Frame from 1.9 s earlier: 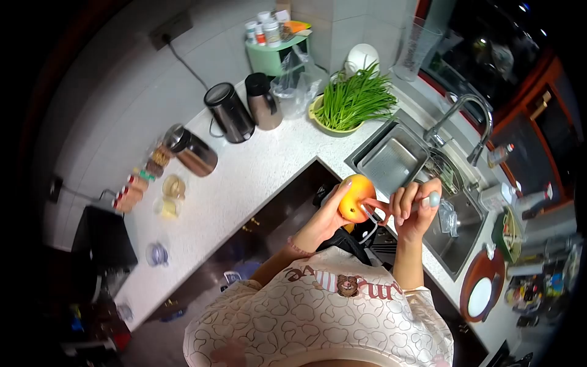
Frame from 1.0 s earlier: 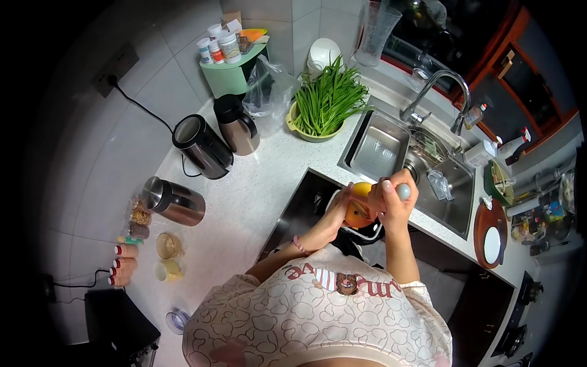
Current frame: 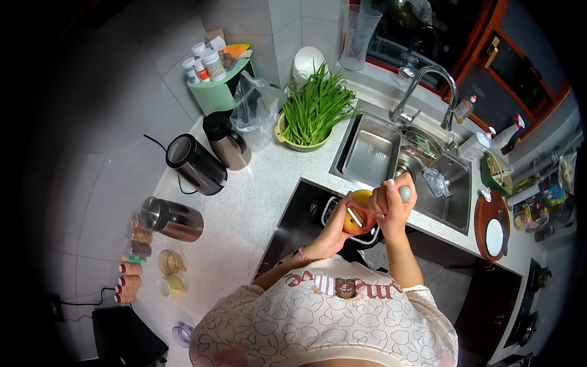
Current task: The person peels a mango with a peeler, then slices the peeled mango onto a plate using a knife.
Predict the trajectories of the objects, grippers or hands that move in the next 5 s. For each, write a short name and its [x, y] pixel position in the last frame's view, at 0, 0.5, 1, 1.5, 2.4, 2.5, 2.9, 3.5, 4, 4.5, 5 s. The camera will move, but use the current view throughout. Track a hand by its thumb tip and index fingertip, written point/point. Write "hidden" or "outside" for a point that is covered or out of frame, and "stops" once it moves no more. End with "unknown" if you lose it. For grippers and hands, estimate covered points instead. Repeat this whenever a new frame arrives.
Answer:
yellow-red mango: [359, 212] [355, 210] [353, 208] [352, 210] [349, 209] [348, 208] [341, 210] [350, 185] [340, 189] [317, 190] [350, 190]
pink peeler with grey handle: [375, 207] [371, 200] [372, 194] [375, 188] [379, 182] [380, 181] [391, 170] [379, 192] [406, 206] [391, 210] [372, 196]
strip of mango peel: hidden hidden hidden hidden hidden hidden hidden hidden [393, 187] [349, 218] [349, 218]
left hand: [344, 196]/[362, 199] [344, 194]/[358, 197] [340, 192]/[357, 196] [339, 192]/[356, 194] [331, 194]/[352, 191] [331, 194]/[352, 190] [316, 197]/[350, 187] [331, 180]/[344, 170] [315, 176]/[346, 177] [295, 177]/[322, 178] [329, 179]/[348, 180]
right hand: [389, 181]/[393, 192] [388, 172]/[392, 183] [391, 163]/[393, 173] [398, 153]/[399, 164] [406, 143]/[406, 151] [407, 142]/[407, 151] [417, 139]/[417, 143] [354, 197]/[366, 170] [394, 196]/[398, 192] [386, 199]/[388, 204] [406, 180]/[401, 191]

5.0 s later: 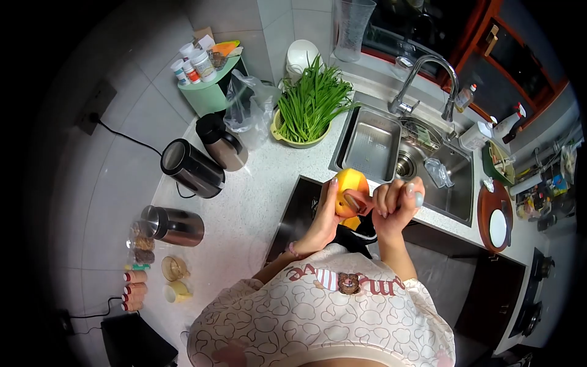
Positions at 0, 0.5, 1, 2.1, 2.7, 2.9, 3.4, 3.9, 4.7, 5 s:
yellow-red mango: [350, 192] [354, 192] [358, 194] hidden [357, 201] [357, 202] [356, 207] [354, 214] [354, 198] [346, 195]
pink peeler with grey handle: [374, 203] [374, 197] [380, 195] [390, 187] [394, 185] [395, 185] [401, 184] [405, 182] [390, 208] [409, 204]
strip of mango peel: hidden hidden hidden hidden hidden hidden hidden hidden [368, 199] [397, 187]
right hand: [410, 185]/[405, 196] [401, 167]/[400, 181] [409, 160]/[406, 175] [418, 147]/[417, 163] [422, 143]/[421, 157] [424, 143]/[422, 156] [432, 143]/[427, 156] [437, 146]/[432, 160] [367, 207]/[379, 184] [395, 193]/[399, 184]

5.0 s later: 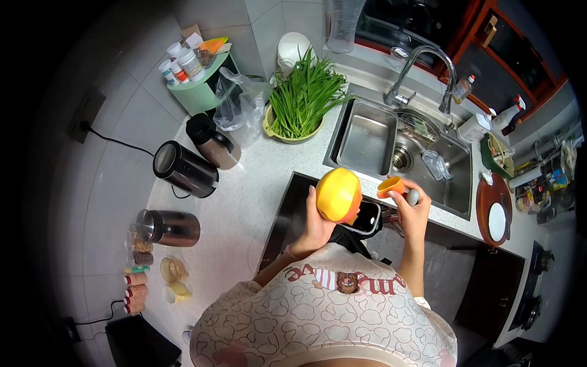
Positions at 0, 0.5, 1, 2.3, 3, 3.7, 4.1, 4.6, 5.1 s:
yellow-red mango: [338, 195] [324, 184] [345, 183] [345, 187] [348, 192] [350, 194] [350, 196] stops
pink peeler with grey handle: [404, 205] [397, 196] [428, 204] [367, 204] [380, 199] [389, 194] [390, 193] [394, 193] [396, 191]
strip of mango peel: [391, 186] [348, 219] [348, 219] hidden hidden hidden hidden hidden hidden
left hand: [308, 186]/[343, 180] [296, 178]/[329, 170] [314, 172]/[348, 170] [313, 180]/[351, 177] [313, 182]/[357, 179] [316, 183]/[359, 180] [317, 183]/[360, 182] [314, 186]/[359, 181] [312, 186]/[361, 183]
right hand: [389, 193]/[393, 184] [399, 185]/[402, 179] [453, 193]/[451, 186] [367, 190]/[380, 200] [385, 183]/[394, 193] [397, 171]/[404, 181] [402, 167]/[410, 178] [407, 165]/[414, 174] [410, 164]/[417, 172]

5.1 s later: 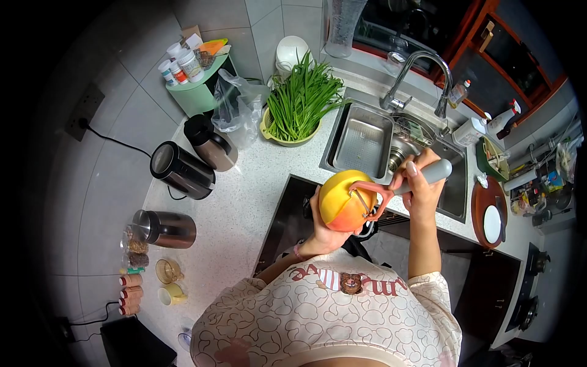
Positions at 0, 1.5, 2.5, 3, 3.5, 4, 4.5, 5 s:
yellow-red mango: [348, 201] [340, 189] [316, 182] [321, 181] [344, 176] stops
pink peeler with grey handle: [393, 192] [408, 188] [377, 207] [411, 201] [404, 210] [370, 206] [376, 203] [382, 199]
strip of mango peel: hidden hidden [366, 198] [341, 224] [341, 224] hidden hidden hidden
left hand: [311, 187]/[358, 185] [301, 177]/[354, 170] [284, 180]/[322, 169] [286, 180]/[329, 167] [321, 183]/[345, 166] [327, 189]/[338, 168] [330, 185]/[346, 168] [320, 185]/[350, 172]
right hand: [407, 165]/[414, 173] [395, 180]/[397, 167] [364, 206]/[370, 196] [428, 190]/[419, 193] [457, 223]/[441, 226] [405, 212]/[396, 219] [411, 204]/[404, 215] [423, 195]/[416, 210]

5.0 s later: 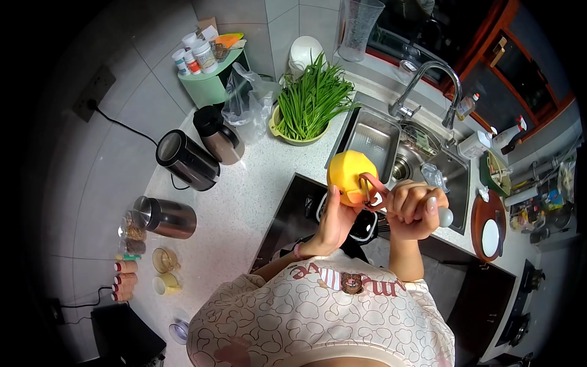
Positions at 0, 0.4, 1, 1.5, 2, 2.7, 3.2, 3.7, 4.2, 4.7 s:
yellow-red mango: [353, 177] [354, 181] [355, 188] [356, 192] [355, 194] [359, 197] [360, 202] [355, 190] [357, 184] [335, 184]
pink peeler with grey handle: [391, 200] [396, 199] [400, 200] [407, 200] [411, 196] [422, 194] [426, 197] [421, 211] [412, 212] [371, 213]
strip of mango peel: hidden hidden hidden hidden hidden hidden hidden hidden [404, 185] [365, 209]
left hand: [328, 184]/[358, 174] [326, 185]/[360, 174] [324, 188]/[362, 179] [322, 191]/[356, 181] [320, 188]/[365, 183] [326, 189]/[370, 190] [336, 199]/[372, 198] [321, 186]/[364, 182] [324, 189]/[361, 179] [296, 184]/[347, 179]
right hand: [431, 199]/[422, 213] [438, 196]/[430, 209] [450, 188]/[440, 206] [456, 185]/[446, 204] [463, 177]/[451, 196] [474, 177]/[461, 194] [478, 181]/[466, 196] [398, 209]/[412, 181] [400, 197]/[405, 184] [363, 213]/[370, 209]

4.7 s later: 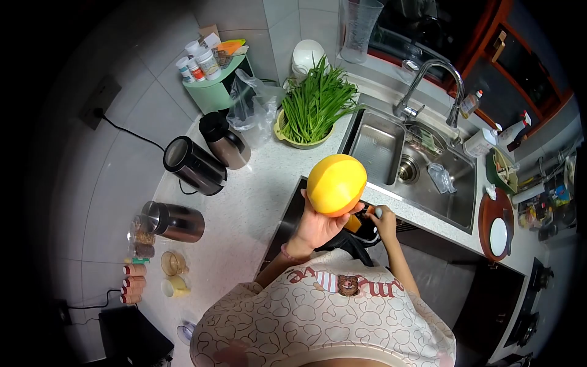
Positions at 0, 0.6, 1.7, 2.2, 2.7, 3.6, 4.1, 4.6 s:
yellow-red mango: [337, 185] [360, 175] [346, 213] [336, 247] [379, 205] [379, 221] [378, 217] [378, 210]
pink peeler with grey handle: [377, 215] [431, 212] [494, 205] [490, 212] [483, 212] [373, 197] [379, 192] [388, 183]
strip of mango peel: [370, 210] [352, 233] hidden hidden hidden hidden hidden hidden
left hand: [299, 187]/[348, 180] [356, 197]/[347, 164] [330, 228]/[360, 185] [313, 255]/[329, 213] [373, 234]/[375, 174] [376, 227]/[377, 200] [373, 226]/[375, 193] [373, 229]/[372, 184]
right hand: [369, 215]/[376, 210] [431, 191]/[426, 198] [546, 209]/[531, 214] [536, 209]/[524, 217] [534, 200]/[523, 207] [350, 188]/[376, 199] [358, 181]/[381, 194] [375, 156]/[397, 171]

